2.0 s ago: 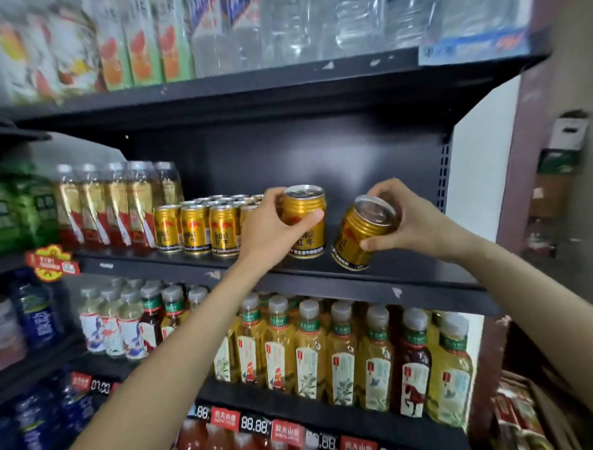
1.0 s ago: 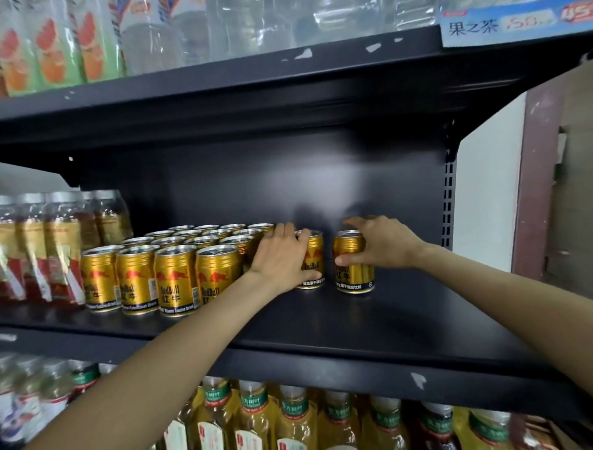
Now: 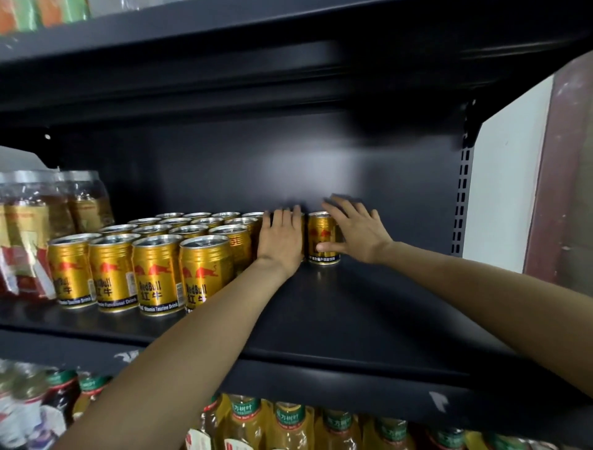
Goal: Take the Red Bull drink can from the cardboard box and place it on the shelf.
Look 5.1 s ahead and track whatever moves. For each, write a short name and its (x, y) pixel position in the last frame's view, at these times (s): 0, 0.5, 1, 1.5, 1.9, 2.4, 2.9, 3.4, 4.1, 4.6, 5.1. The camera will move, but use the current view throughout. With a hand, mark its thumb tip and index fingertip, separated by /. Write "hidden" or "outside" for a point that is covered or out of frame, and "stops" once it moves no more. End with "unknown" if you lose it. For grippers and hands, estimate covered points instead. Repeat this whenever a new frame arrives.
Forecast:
gold Red Bull can: hidden hidden hidden outside outside outside outside outside (288, 259) (294, 245) (296, 245)
gold Red Bull can: hidden hidden hidden outside outside outside outside outside (360, 259) (338, 248) (331, 247)
left hand: (302, 246)/(296, 201) (252, 273)/(248, 250) (258, 279)/(270, 261) outside outside outside outside outside (308, 235)/(281, 205) (308, 223)/(284, 205) (303, 263)/(309, 209)
right hand: (317, 245)/(321, 199) (318, 265)/(318, 217) (300, 268)/(295, 227) outside outside outside outside outside (353, 236)/(363, 208) (332, 232)/(334, 225) (327, 248)/(339, 205)

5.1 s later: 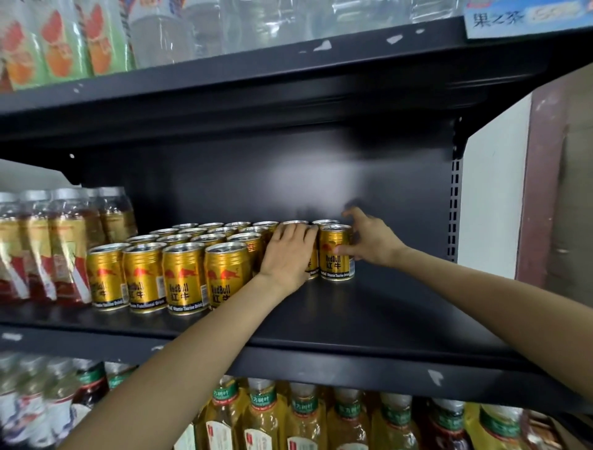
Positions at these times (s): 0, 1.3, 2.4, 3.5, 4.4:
gold Red Bull can: (305, 251) (292, 250) hidden hidden hidden
gold Red Bull can: (336, 251) (321, 253) hidden hidden hidden
gold Red Bull can: outside outside outside outside (276, 277)
gold Red Bull can: outside outside outside outside (353, 292)
left hand: (311, 267)/(316, 218) (305, 261)/(301, 212) outside outside (287, 255)/(259, 228)
right hand: (333, 252)/(342, 214) (321, 272)/(340, 221) outside outside (340, 279)/(355, 234)

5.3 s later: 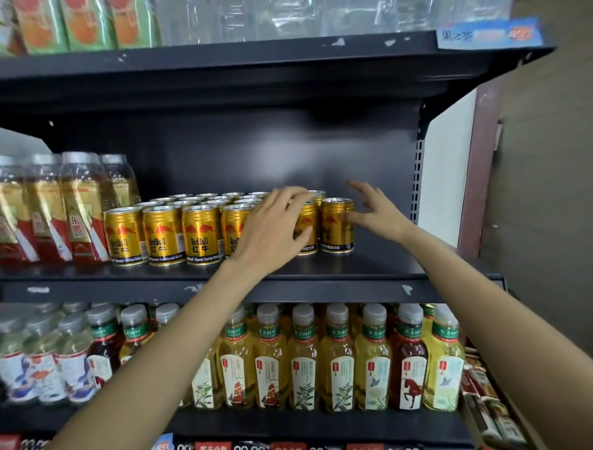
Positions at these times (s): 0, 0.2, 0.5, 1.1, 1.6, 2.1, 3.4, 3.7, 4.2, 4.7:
gold Red Bull can: (305, 227) (304, 224) (291, 226) (289, 224) (284, 225) (284, 225) (284, 225) (284, 225) (284, 225) hidden
gold Red Bull can: (337, 225) (336, 225) (321, 224) (316, 223) (315, 225) (315, 225) (315, 225) (315, 225) (315, 225) hidden
gold Red Bull can: outside outside outside outside outside outside outside outside outside (298, 242)
gold Red Bull can: outside outside outside outside outside outside outside outside outside (356, 242)
left hand: (316, 223)/(312, 183) (317, 243)/(315, 192) (305, 241)/(300, 193) (282, 231)/(291, 190) (301, 228)/(296, 192) (147, 432)/(160, 424) outside outside (189, 448)/(196, 386) (322, 224)/(288, 191)
right hand: (341, 216)/(347, 181) (325, 233)/(340, 196) (323, 233)/(327, 196) (314, 235)/(334, 190) (313, 223)/(334, 186) (240, 439)/(235, 423) outside outside outside/(266, 428) (349, 222)/(358, 219)

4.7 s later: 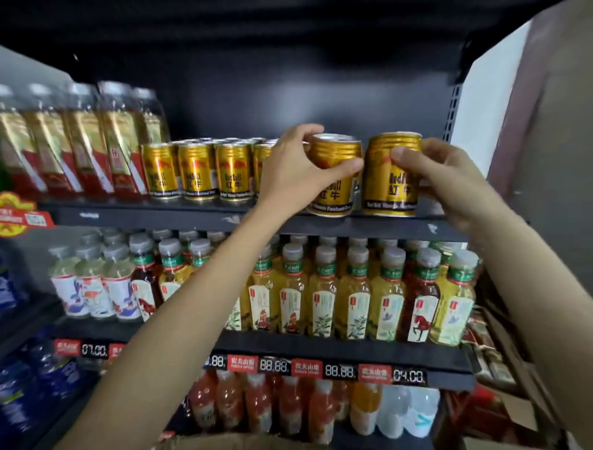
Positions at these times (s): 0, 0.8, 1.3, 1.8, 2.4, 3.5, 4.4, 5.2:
gold Red Bull can: (334, 174) (319, 171) (310, 171) stops
gold Red Bull can: (392, 174) (355, 172) (346, 172) stops
gold Red Bull can: outside outside outside outside outside outside (298, 242) (430, 148)
gold Red Bull can: outside outside outside outside outside outside (380, 237) (465, 157)
left hand: (360, 156)/(325, 124) (336, 161)/(302, 127) (314, 184)/(299, 131) (304, 181)/(299, 151) outside/(148, 449) outside (316, 231)/(303, 192) (458, 123)/(434, 108)
right hand: (389, 151)/(394, 153) (343, 152)/(374, 141) (342, 177)/(367, 135) (348, 187)/(367, 148) (220, 446)/(217, 419) outside (374, 220)/(389, 203) (466, 140)/(476, 129)

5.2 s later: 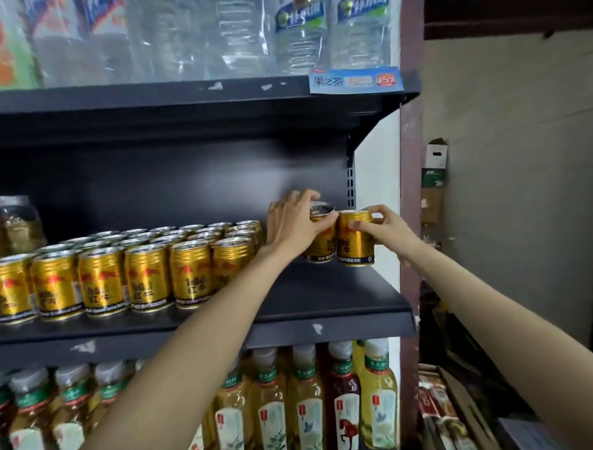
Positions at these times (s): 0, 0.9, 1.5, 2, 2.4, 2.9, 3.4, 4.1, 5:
gold Red Bull can: (321, 233) (298, 240) (284, 237) (278, 235) (277, 233) (277, 233) hidden hidden hidden
gold Red Bull can: (356, 238) (326, 238) (311, 237) (304, 237) (306, 227) stops
left hand: (336, 211)/(317, 197) (306, 247)/(300, 217) (306, 250)/(293, 211) (293, 255)/(281, 222) (318, 238)/(321, 219) (161, 443)/(180, 425) outside outside outside
right hand: (349, 225)/(360, 212) (319, 241)/(318, 218) (319, 249)/(323, 209) (314, 252)/(313, 214) (336, 227)/(331, 214) outside outside outside outside

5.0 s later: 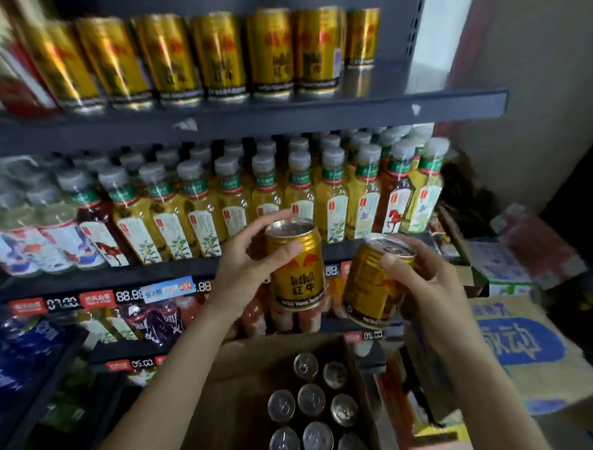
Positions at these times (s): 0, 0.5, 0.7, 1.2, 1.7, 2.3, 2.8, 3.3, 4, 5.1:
gold Red Bull can: (296, 264) (468, 7) (444, 5) (379, 17) (354, 38) (345, 44) (342, 43) (342, 43) hidden hidden
gold Red Bull can: (377, 280) (538, 40) (500, 1) (413, 31) (390, 39) (377, 42) (377, 41) (377, 41) hidden hidden
gold Red Bull can: (282, 405) (282, 405) (282, 405) (282, 405) (282, 405) (282, 405) (282, 405) (282, 405) (278, 404) (280, 341)
gold Red Bull can: (310, 399) (310, 399) (310, 399) (310, 399) (310, 399) (310, 399) (310, 399) (310, 399) (308, 397) (349, 343)
left hand: (301, 248)/(295, 212) outside outside (395, 9)/outside (366, 21)/(365, 3) (354, 37)/outside outside (300, 202)/(302, 194) (277, 411)/(264, 383) (284, 334)/(269, 309)
right hand: (376, 261)/(384, 237) outside outside outside/(409, 9) (377, 11)/(387, 32) (374, 47)/(385, 5) (397, 19)/outside (346, 221)/(333, 209) (307, 404)/(310, 376) (351, 329)/(353, 309)

